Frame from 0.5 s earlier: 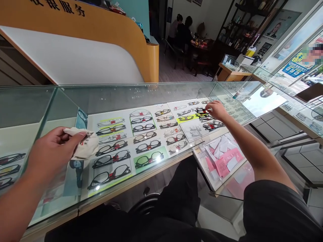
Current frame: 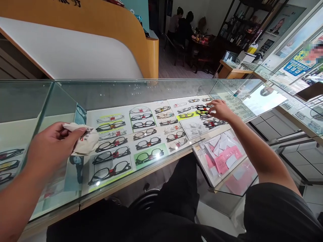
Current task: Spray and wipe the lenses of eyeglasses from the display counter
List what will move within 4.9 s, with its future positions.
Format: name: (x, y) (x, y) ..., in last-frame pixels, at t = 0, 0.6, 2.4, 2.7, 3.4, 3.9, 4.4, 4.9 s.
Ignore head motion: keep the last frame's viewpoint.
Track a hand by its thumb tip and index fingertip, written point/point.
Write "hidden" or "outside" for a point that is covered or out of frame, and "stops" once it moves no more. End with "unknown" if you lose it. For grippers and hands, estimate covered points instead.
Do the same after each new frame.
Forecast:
thin dark-framed glasses: (185, 110) (185, 110) (184, 111) (190, 119) (213, 146) (213, 100) (197, 99) (196, 100)
right hand: (210, 114)/(208, 115) (205, 181)/(208, 180) (186, 113)/(186, 115) unknown

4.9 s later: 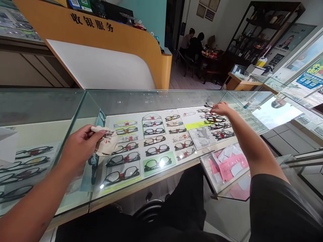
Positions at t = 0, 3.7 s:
right hand: (211, 111)/(211, 113) (218, 163)/(218, 164)

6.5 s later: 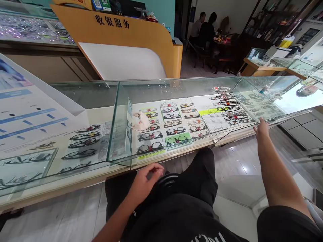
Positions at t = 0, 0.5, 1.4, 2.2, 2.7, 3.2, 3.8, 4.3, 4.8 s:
black glasses with red tag: (198, 128) (198, 128) (198, 128) (197, 128) (197, 129) (201, 138) (187, 159) (196, 114) (198, 114)
pale brown glasses with red tag: (200, 135) (200, 135) (200, 135) (200, 135) (198, 135) (201, 144) (193, 167) (200, 123) (201, 121)
left hand: (162, 171)/(161, 174) (154, 164)/(152, 164) (152, 163)/(151, 153) (155, 170)/(154, 149) stops

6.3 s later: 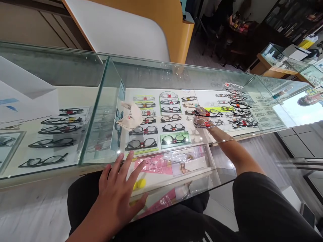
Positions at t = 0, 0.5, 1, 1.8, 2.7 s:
black glasses with orange tag: (192, 112) hidden hidden (206, 97) (204, 96)
brown glasses with blue tag: (190, 105) (190, 105) (193, 105) (199, 105) (203, 105)

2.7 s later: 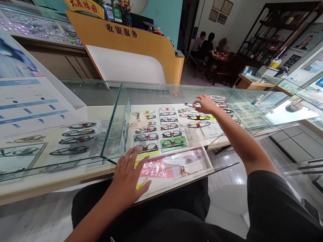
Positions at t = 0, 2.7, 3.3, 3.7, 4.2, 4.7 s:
dark round glasses with yellow tag: hidden hidden (168, 162) (195, 90) (189, 97) (179, 92)
left hand: (148, 177)/(148, 158) (144, 175)/(144, 158) (136, 182)/(136, 162) (135, 188)/(134, 160) (136, 163)/(120, 145) (139, 155)/(123, 142)

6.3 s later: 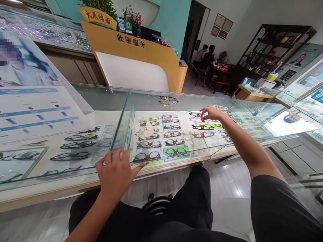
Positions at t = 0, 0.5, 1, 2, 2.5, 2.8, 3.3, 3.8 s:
black glasses with orange tag: (197, 114) (198, 113) (188, 109) (167, 111) (166, 110) (166, 110) stops
right hand: (202, 119)/(201, 119) (199, 117)/(199, 118) (191, 113)/(190, 114) (168, 112)/(169, 111) (166, 112)/(168, 111) (175, 114)/(174, 110) (206, 132)/(205, 128) (203, 133)/(205, 132)

